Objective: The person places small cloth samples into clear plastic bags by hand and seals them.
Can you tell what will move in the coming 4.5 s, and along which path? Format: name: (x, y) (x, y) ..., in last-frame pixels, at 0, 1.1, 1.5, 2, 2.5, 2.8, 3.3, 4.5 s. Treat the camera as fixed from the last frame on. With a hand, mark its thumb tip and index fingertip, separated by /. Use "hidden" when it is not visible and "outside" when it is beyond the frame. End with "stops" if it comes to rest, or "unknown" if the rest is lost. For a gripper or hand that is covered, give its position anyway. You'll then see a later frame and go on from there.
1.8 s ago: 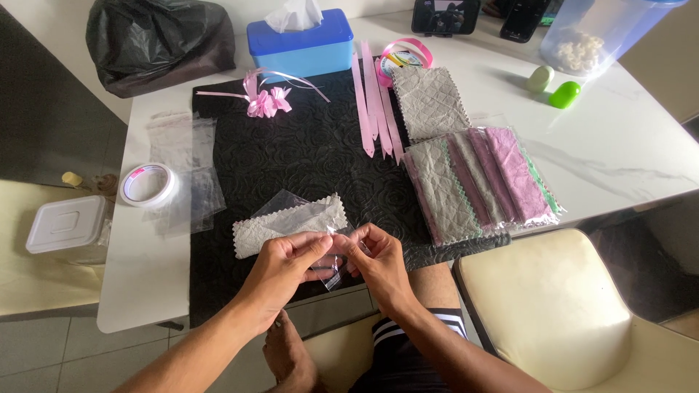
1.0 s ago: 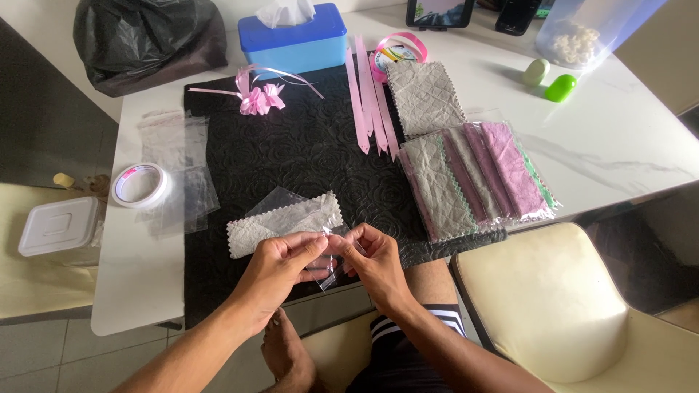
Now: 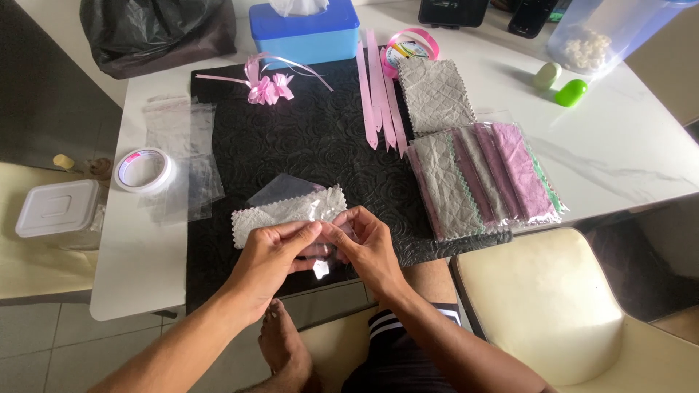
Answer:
clear plastic bag: (299, 216) (215, 176) (227, 176) (231, 174) (257, 184) (261, 184) (276, 195) (303, 197)
folded grey cloth with zigzag edges: (288, 215) (287, 218) (288, 215) (334, 200) (365, 217) (363, 220) (364, 225) (338, 236)
left hand: (322, 221)/(331, 224) (215, 170)/(223, 171) (222, 169)/(230, 171) (224, 169)/(233, 169) (255, 175)/(261, 177) (260, 175)/(267, 178) (282, 187)/(285, 188) (321, 212)/(319, 200)
right hand: (323, 225)/(334, 227) (265, 227)/(269, 208) (264, 225)/(270, 209) (317, 186)/(321, 187) (351, 196)/(356, 198) (353, 201)/(357, 204) (357, 203)/(364, 209) (326, 211)/(336, 216)

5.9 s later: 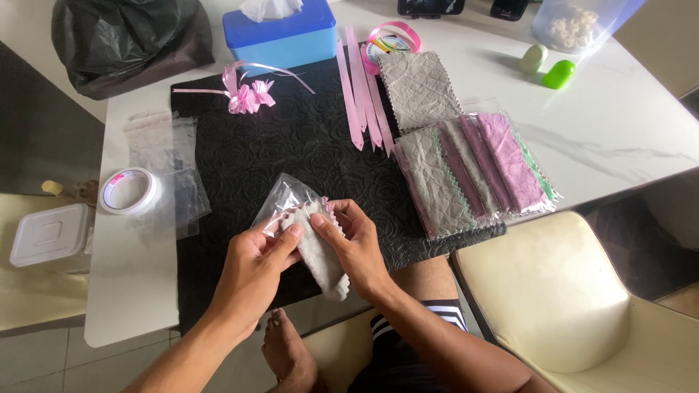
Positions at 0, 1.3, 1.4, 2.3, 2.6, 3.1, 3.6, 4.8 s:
clear plastic bag: (289, 207) (297, 212) (300, 215) (300, 219) (305, 222) (305, 217) (307, 214) (295, 215)
folded grey cloth with zigzag edges: (319, 247) (319, 244) (319, 244) (309, 227) (310, 226) (309, 222) (311, 219) (301, 219)
left hand: (300, 227)/(313, 217) (301, 223)/(323, 222) (308, 228)/(329, 232) (305, 232)/(325, 228) (322, 247)/(320, 263) (302, 220)/(316, 225) (306, 227)/(320, 217) (295, 221)/(305, 227)
right hand: (316, 216)/(322, 219) (311, 215)/(317, 214) (310, 213)/(317, 212) (315, 223)/(315, 220) (315, 223)/(316, 219) (312, 216)/(328, 229) (311, 216)/(323, 228) (312, 222)/(328, 237)

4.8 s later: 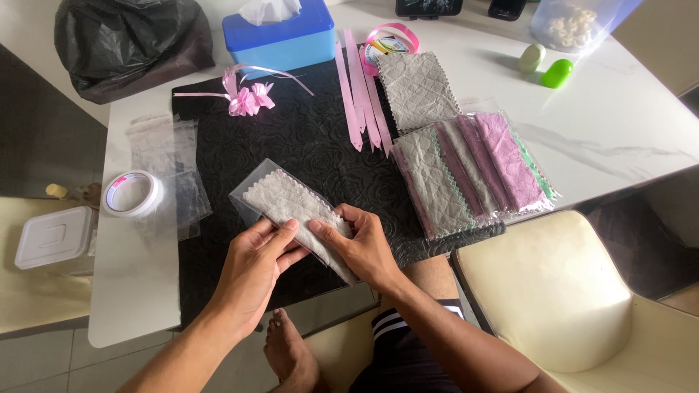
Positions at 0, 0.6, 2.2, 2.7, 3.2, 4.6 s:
clear plastic bag: (295, 216) (297, 218) (307, 215) (316, 210) (299, 219) (325, 262)
folded grey cloth with zigzag edges: (300, 221) (301, 221) (311, 218) (330, 220) (306, 220) (315, 212)
left hand: (295, 222)/(304, 228) (295, 223)/(308, 225) (275, 216)/(248, 192) (308, 245)/(326, 225) (266, 206)/(265, 193) (314, 227)/(316, 230)
right hand: (311, 223)/(327, 238) (312, 223)/(333, 240) (323, 214)/(330, 226) (343, 219)/(342, 226) (458, 242)/(402, 167) (349, 251)/(348, 228)

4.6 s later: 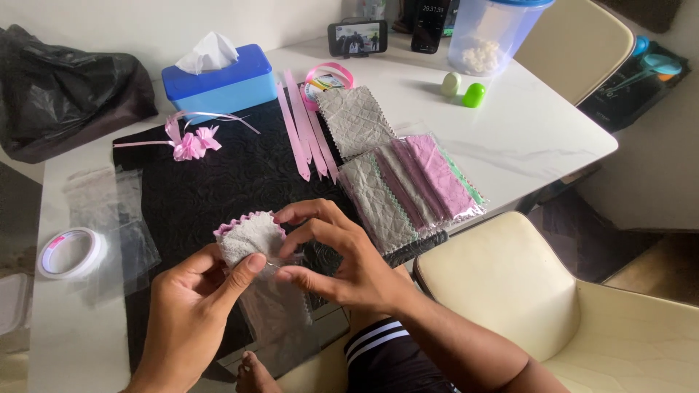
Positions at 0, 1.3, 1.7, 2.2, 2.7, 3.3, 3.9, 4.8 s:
clear plastic bag: (268, 293) (293, 281) (289, 281) (270, 278) (265, 278) (264, 266) (275, 260) (281, 294)
folded grey cloth with zigzag edges: (253, 246) (299, 290) (294, 291) (274, 293) (268, 294) (270, 290) (281, 289) (281, 292)
left hand: (258, 260)/(261, 263) (269, 278)/(265, 236) (267, 277)/(266, 244) (244, 262)/(258, 253) (244, 261)/(244, 241) (245, 259)/(249, 256) (267, 272)/(266, 258) (250, 260)/(255, 246)
right hand: (283, 278)/(283, 257) (283, 255)/(280, 250) (286, 256)/(283, 251) (286, 256)/(277, 253) (282, 251)/(267, 255) (288, 247)/(285, 228) (312, 234)/(287, 224) (285, 255)/(278, 247)

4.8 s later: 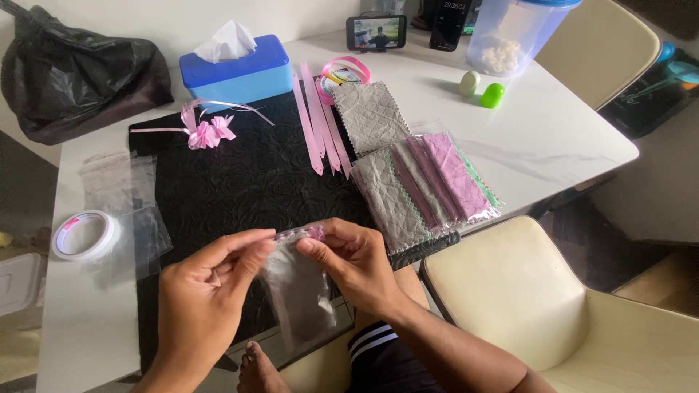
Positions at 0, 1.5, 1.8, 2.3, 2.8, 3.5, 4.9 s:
clear plastic bag: (297, 286) (456, 173) (446, 185) (442, 180) stops
folded grey cloth with zigzag edges: (297, 284) (456, 175) (446, 187) (442, 182) stops
left hand: (267, 251)/(272, 236) (278, 271)/(289, 271) (285, 270)/(296, 270) (289, 283)/(299, 282) (290, 286)/(301, 283) (275, 288)/(289, 281) (268, 283)/(284, 275)
right hand: (302, 247)/(294, 239) (451, 119)/(445, 125) (430, 153)/(433, 131) (418, 154)/(425, 131) (340, 201)/(337, 180) (347, 141)/(363, 138) (371, 130)/(363, 131)

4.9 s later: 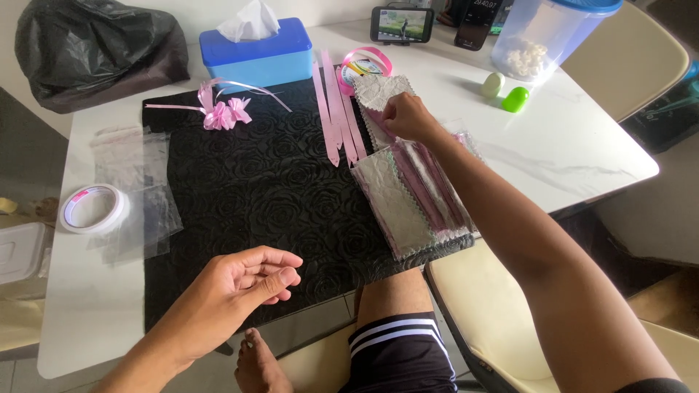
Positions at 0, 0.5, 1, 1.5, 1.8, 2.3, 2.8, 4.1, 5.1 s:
pink and grey two-sided cloth: (388, 105) (383, 98) (320, 233) (290, 262) (252, 210) (251, 259) (245, 253) (245, 255) (256, 246)
left hand: (289, 275)/(303, 267) (289, 275)/(303, 267) (289, 265)/(261, 190) (240, 275)/(244, 285) (182, 238)/(198, 223) (234, 299)/(229, 290) (220, 258)/(215, 274) (265, 280)/(242, 236) (257, 282)/(234, 235)
right hand: (391, 125)/(384, 125) (389, 90)/(388, 96) (292, 214)/(292, 228) (313, 207)/(298, 198) (320, 189)/(306, 186) (319, 253)/(310, 249) (309, 226)/(312, 223) (277, 263)/(277, 220) (276, 264)/(276, 220)

